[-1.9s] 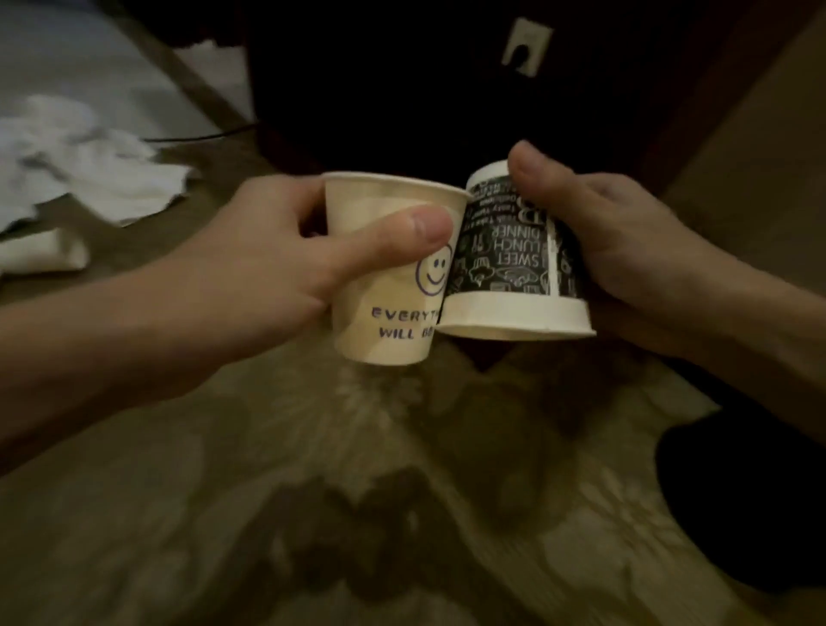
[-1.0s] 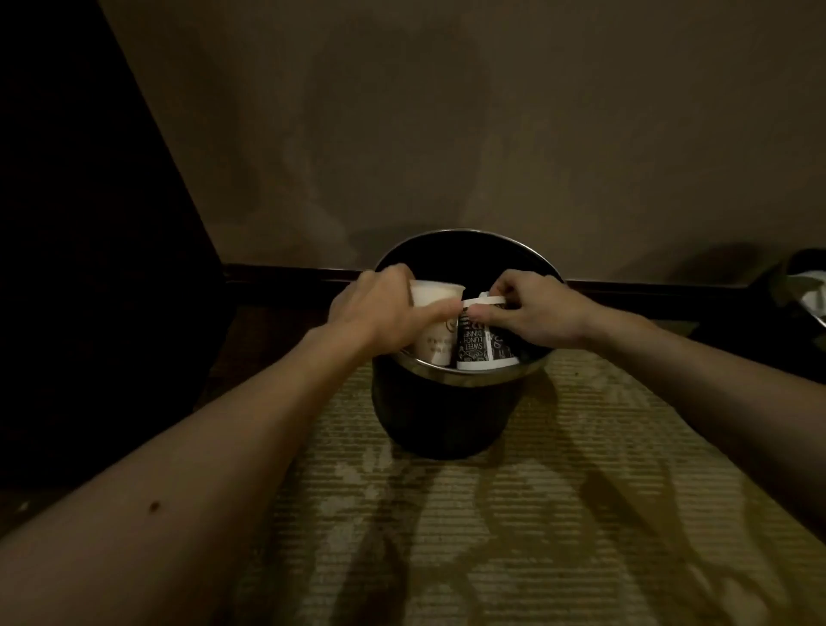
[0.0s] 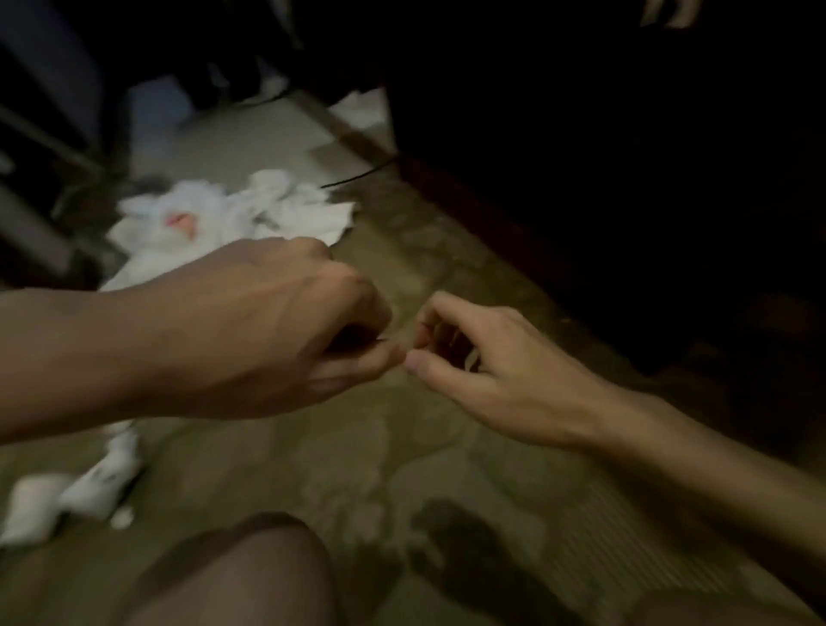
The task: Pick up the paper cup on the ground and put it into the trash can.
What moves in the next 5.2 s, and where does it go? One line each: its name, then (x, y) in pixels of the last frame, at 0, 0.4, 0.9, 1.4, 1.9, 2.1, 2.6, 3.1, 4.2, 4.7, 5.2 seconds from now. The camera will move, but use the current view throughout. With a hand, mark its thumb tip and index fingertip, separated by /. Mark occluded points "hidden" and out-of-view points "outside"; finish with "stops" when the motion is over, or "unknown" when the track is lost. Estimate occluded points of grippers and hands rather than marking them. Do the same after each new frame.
white paper cup with doodle lettering: hidden outside outside outside outside outside outside outside outside (296, 435) outside
smiley-face paper cup: hidden outside outside outside outside outside outside outside outside (195, 453) outside
smiley-face paper cup: hidden outside outside outside outside outside outside outside (74, 622) (320, 475) outside
left hand: (406, 346)/(336, 354) outside outside outside outside outside outside outside outside/(5, 603) (226, 412)/(281, 397) outside
right hand: (396, 352)/(414, 350) outside outside outside outside outside outside outside outside/(52, 599) (295, 388)/(314, 431) outside

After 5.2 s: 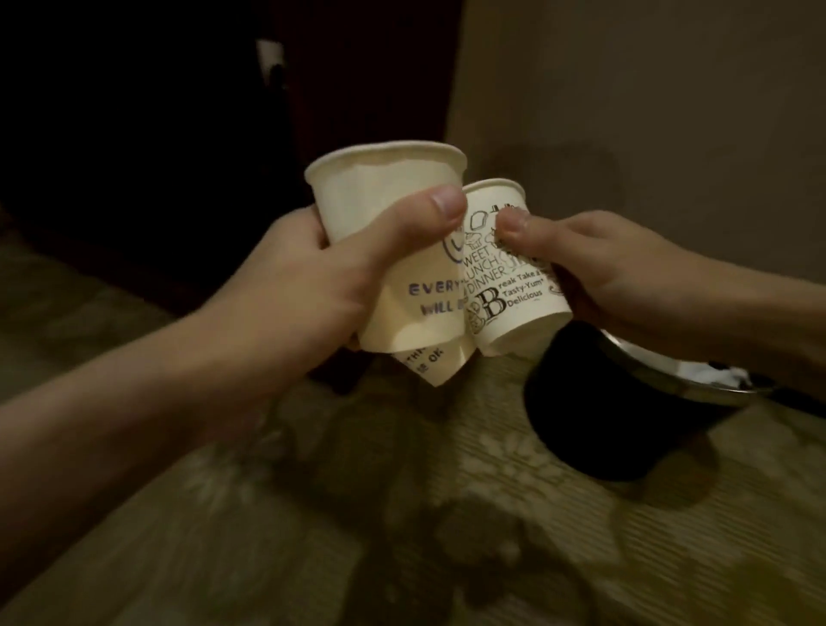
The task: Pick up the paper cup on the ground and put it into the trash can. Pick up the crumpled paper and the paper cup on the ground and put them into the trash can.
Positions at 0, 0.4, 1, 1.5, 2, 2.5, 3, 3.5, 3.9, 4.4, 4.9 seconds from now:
white paper cup with doodle lettering: (508, 267) (722, 264) (703, 349) (732, 335) hidden hidden hidden hidden hidden hidden hidden
smiley-face paper cup: (395, 245) (673, 250) (679, 308) (670, 299) hidden hidden hidden hidden hidden hidden hidden
smiley-face paper cup: (436, 361) (634, 306) (613, 334) hidden hidden hidden hidden hidden hidden hidden hidden
left hand: (460, 228)/(449, 249) (732, 236)/(663, 220) (721, 317)/(664, 310) (588, 282)/(564, 290) outside outside outside outside outside outside outside
right hand: (506, 240)/(485, 286) (719, 241)/(720, 237) (712, 323)/(708, 312) (599, 340)/(613, 342) outside outside outside outside outside outside outside

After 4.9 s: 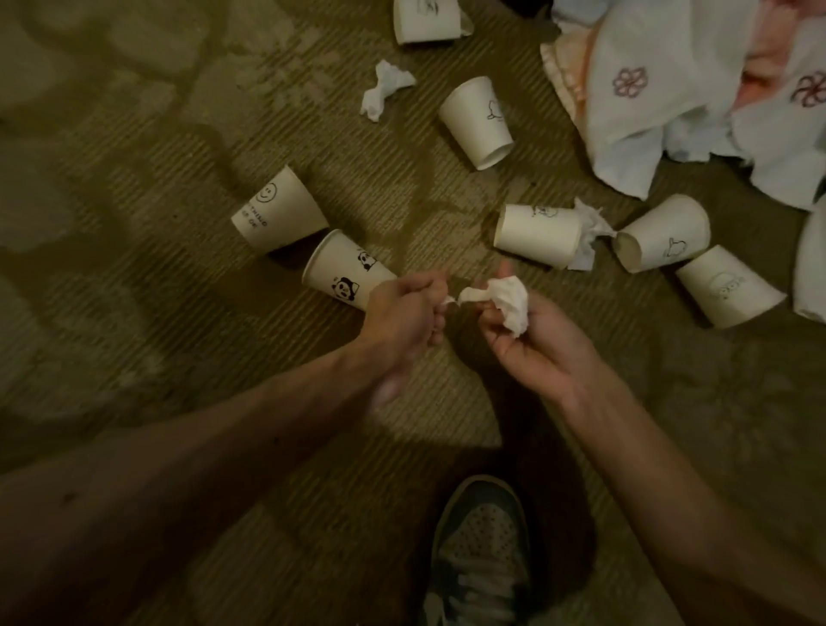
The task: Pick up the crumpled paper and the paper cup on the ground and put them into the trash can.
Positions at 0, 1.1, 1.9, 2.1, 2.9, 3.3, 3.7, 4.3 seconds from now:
panda paper cup: (347, 271) (347, 271) (347, 271) (347, 271) (347, 271) (347, 271) (347, 271) (335, 283)
paper cup with cartoon cat: (538, 235) (538, 235) (538, 235) (538, 235) (538, 235) (526, 229) (511, 227) (391, 277)
long crumpled tissue: (507, 303) (486, 245) hidden hidden hidden hidden hidden hidden
crumpled white tissue: (590, 230) (590, 230) (584, 252) (593, 279) (521, 286) (463, 294) hidden hidden
left hand: (442, 290)/(453, 279) (508, 209)/(524, 247) (530, 237)/(501, 282) (530, 252)/(523, 268) (529, 270)/(529, 256) (470, 263)/(480, 256) (408, 255)/(431, 257) (334, 246)/(325, 272)
right hand: (493, 273)/(487, 269) (535, 246)/(506, 260) (582, 260)/(584, 242) (589, 288)/(593, 264) (539, 270)/(514, 264) (503, 253)/(524, 198) (501, 251)/(516, 195) (381, 240)/(364, 258)

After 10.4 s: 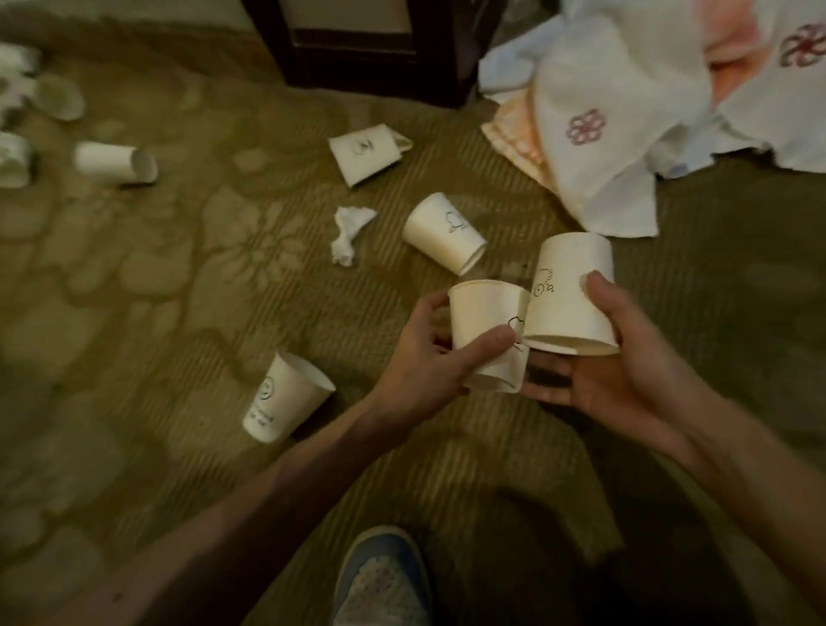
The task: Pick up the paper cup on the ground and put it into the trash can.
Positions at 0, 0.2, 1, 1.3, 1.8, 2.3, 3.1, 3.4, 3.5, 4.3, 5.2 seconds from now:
paper cup with cartoon rabbit: (490, 333) (454, 331) (442, 339) (444, 342) (498, 297) (517, 282) (522, 312) (656, 272) hidden hidden hidden
paper cup with cartoon face in glasses: (570, 294) (523, 288) (500, 297) (501, 302) (568, 264) (589, 252) (588, 279) (816, 258) hidden hidden hidden
twisted crumpled tissue: (350, 234) (350, 234) (350, 234) (363, 228) (384, 226) (409, 223) (488, 284) (590, 210) outside hidden hidden
paper cup with cartoon rabbit: (444, 234) (444, 234) (444, 234) (444, 234) (444, 234) (451, 235) (456, 390) (516, 367) (695, 344) hidden hidden
left hand: (511, 331)/(461, 289) (473, 329)/(433, 291) (354, 230)/(350, 211) (368, 247)/(366, 229) (375, 238)/(377, 284) (447, 218)/(422, 232) (531, 282)/(506, 281) (686, 226)/(647, 241) unknown
right hand: (576, 283)/(527, 293) (531, 283)/(476, 288) (505, 290)/(462, 305) (504, 293)/(461, 310) (579, 248)/(519, 273) (600, 237)/(539, 264) (608, 274)/(530, 291) outside/(674, 269) unknown

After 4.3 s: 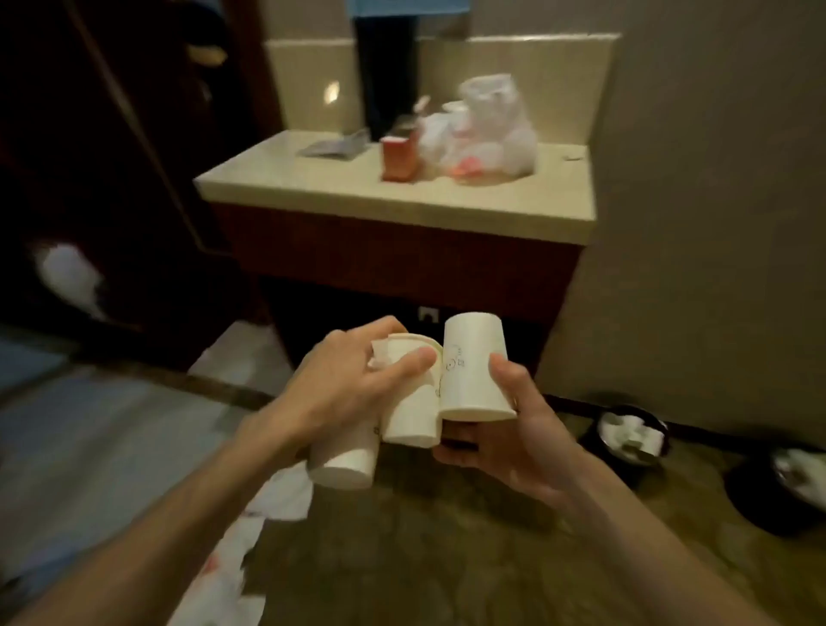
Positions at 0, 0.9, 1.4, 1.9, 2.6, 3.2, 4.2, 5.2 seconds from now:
paper cup with cartoon rabbit: (412, 391) (807, 425) (775, 387) (716, 424) (685, 439) (668, 447) (625, 417) hidden
paper cup with cartoon face in glasses: (474, 367) outside (808, 405) (748, 434) (709, 442) (692, 447) (688, 447) (690, 530)
paper cup with cartoon rabbit: (345, 454) (772, 424) (757, 393) (684, 428) (674, 437) hidden hidden (616, 497)
left hand: (429, 355)/(419, 349) outside/(794, 403) (777, 367)/(765, 379) (672, 410)/(671, 409) (637, 434)/(635, 438) (671, 446)/(655, 447) (630, 421)/(615, 412) (608, 555)/(597, 548)
right hand: (480, 360)/(437, 367) outside/(810, 443) (825, 396)/(779, 407) (757, 426)/(727, 436) (717, 435)/(693, 447) (696, 440)/(674, 450) (693, 441)/(675, 450) (694, 520)/(681, 534)

